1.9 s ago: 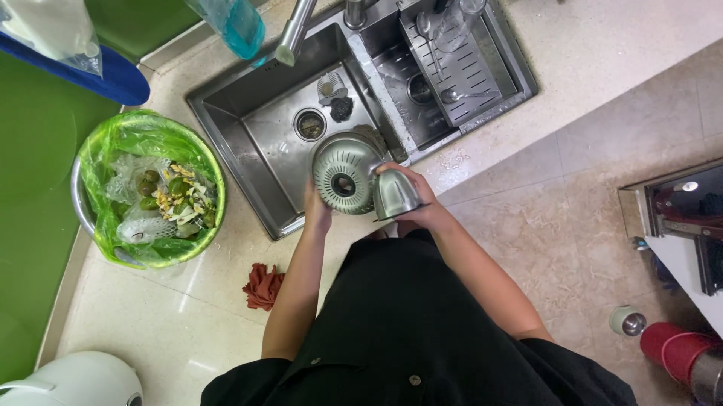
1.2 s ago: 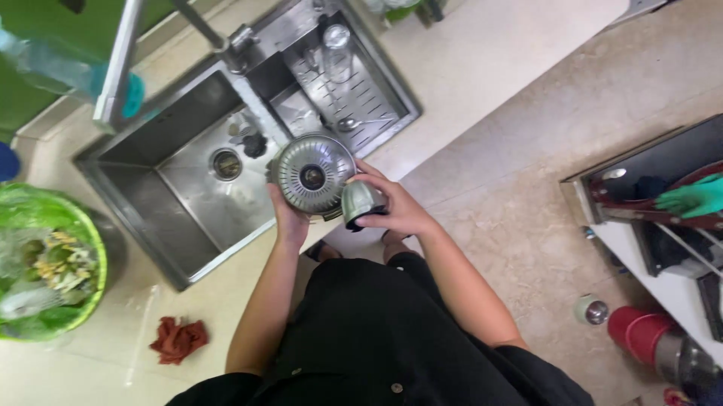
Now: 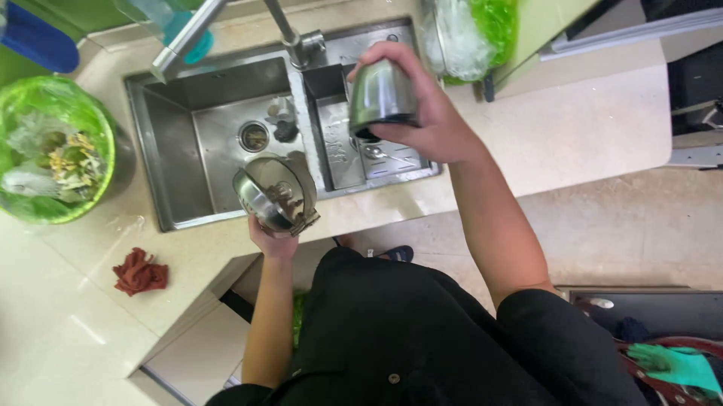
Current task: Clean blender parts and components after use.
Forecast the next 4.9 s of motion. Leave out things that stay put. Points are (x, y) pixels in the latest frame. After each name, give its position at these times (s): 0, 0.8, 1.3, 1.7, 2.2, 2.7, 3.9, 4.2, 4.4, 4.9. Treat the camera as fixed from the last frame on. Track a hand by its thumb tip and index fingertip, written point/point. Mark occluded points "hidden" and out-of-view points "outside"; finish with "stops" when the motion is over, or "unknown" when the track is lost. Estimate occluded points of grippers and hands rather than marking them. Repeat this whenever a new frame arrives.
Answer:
slotted steel juicer strainer: (263, 201) (365, 157) (601, 202) (715, 236) outside outside outside outside outside outside
clear plastic juicer bowl: (279, 193) (380, 158) (605, 211) (715, 247) outside outside outside outside outside outside
steel juicer cone with black base: (383, 98) (484, 211) (644, 298) outside outside outside outside outside outside outside
left hand: (251, 208)/(271, 189) (349, 149)/(367, 146) (595, 187)/(601, 193) (722, 217)/(715, 227) outside outside outside outside outside outside
right hand: (372, 137)/(372, 74) (481, 206)/(496, 193) (642, 294)/(658, 287) outside outside outside outside outside outside outside

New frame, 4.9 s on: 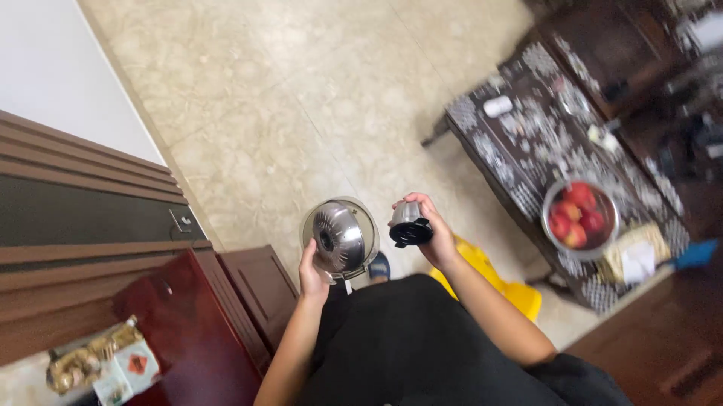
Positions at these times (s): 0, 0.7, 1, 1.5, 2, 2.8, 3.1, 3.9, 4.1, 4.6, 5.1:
slotted steel juicer strainer: (338, 236) (202, 18) outside outside outside outside outside outside outside outside outside
clear plastic juicer bowl: (346, 236) (205, 17) outside outside outside outside outside outside outside outside outside
steel juicer cone with black base: (409, 223) outside outside outside outside outside outside outside outside outside outside
left hand: (311, 240)/(326, 231) (172, 18)/(190, 19) outside outside outside outside outside outside outside outside outside
right hand: (425, 204)/(409, 199) outside outside outside outside outside outside outside outside outside outside

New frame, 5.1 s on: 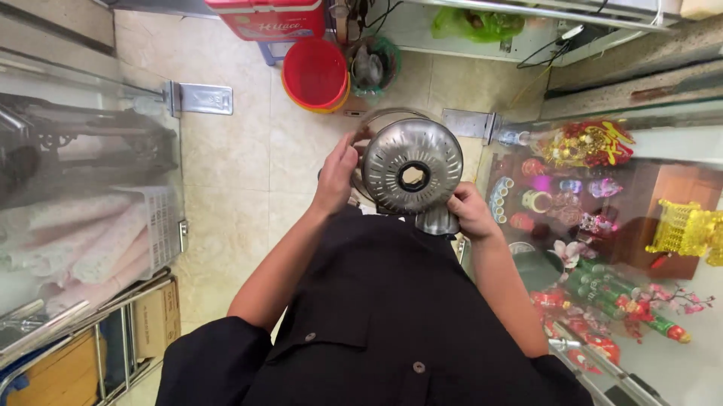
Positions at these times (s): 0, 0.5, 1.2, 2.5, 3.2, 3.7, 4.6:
slotted steel juicer strainer: (412, 166) (460, 39) outside outside outside outside outside
clear plastic juicer bowl: (392, 153) outside outside outside outside outside outside
steel juicer cone with black base: (437, 220) (503, 91) (539, 48) outside outside outside outside
left hand: (352, 153)/(367, 134) outside outside outside outside outside outside
right hand: (447, 199)/(433, 198) (506, 55)/(488, 63) outside/(516, 4) outside outside outside outside

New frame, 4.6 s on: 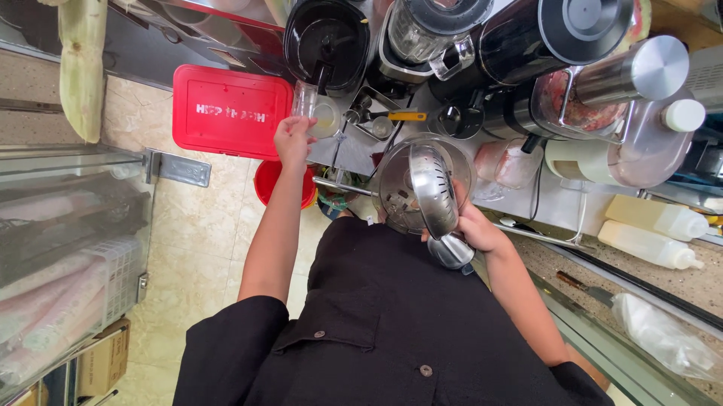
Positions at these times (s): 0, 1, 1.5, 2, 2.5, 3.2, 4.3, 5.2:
slotted steel juicer strainer: (433, 189) (440, 198) (442, 197) (444, 195) (446, 195) (453, 200) stops
clear plastic juicer bowl: (421, 185) (431, 191) (434, 192) (435, 191) (437, 190) (441, 193) stops
steel juicer cone with black base: (451, 250) (454, 260) stops
left hand: (305, 118)/(302, 121) (317, 90)/(317, 94) (312, 89)/(311, 97) (315, 92)/(311, 102) (322, 94)/(319, 100) (317, 93)/(312, 96) (325, 77)/(309, 93) (320, 78)/(311, 93)
right hand: (445, 221)/(438, 176) (454, 231)/(447, 188) (453, 234)/(449, 191) (454, 234)/(450, 190) (454, 234)/(450, 191) (454, 235)/(450, 199) stops

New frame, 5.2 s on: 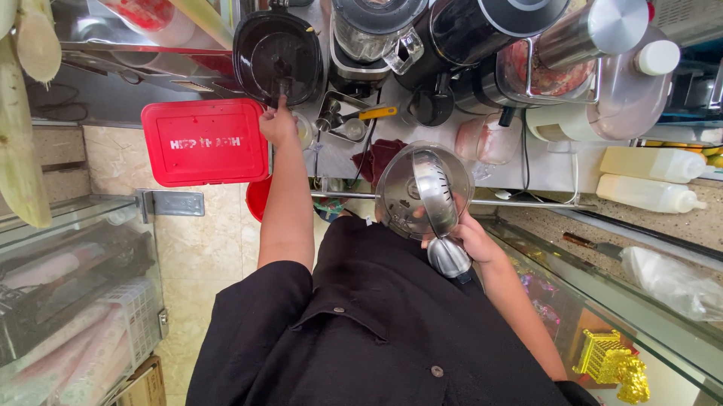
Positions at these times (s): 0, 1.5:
slotted steel juicer strainer: (434, 193) (432, 169)
clear plastic juicer bowl: (423, 191) (418, 169)
steel juicer cone with black base: (448, 257) (450, 236)
left hand: (283, 94)/(278, 111) (288, 134)/(275, 138)
right hand: (446, 233)/(435, 191) (449, 214)/(423, 187)

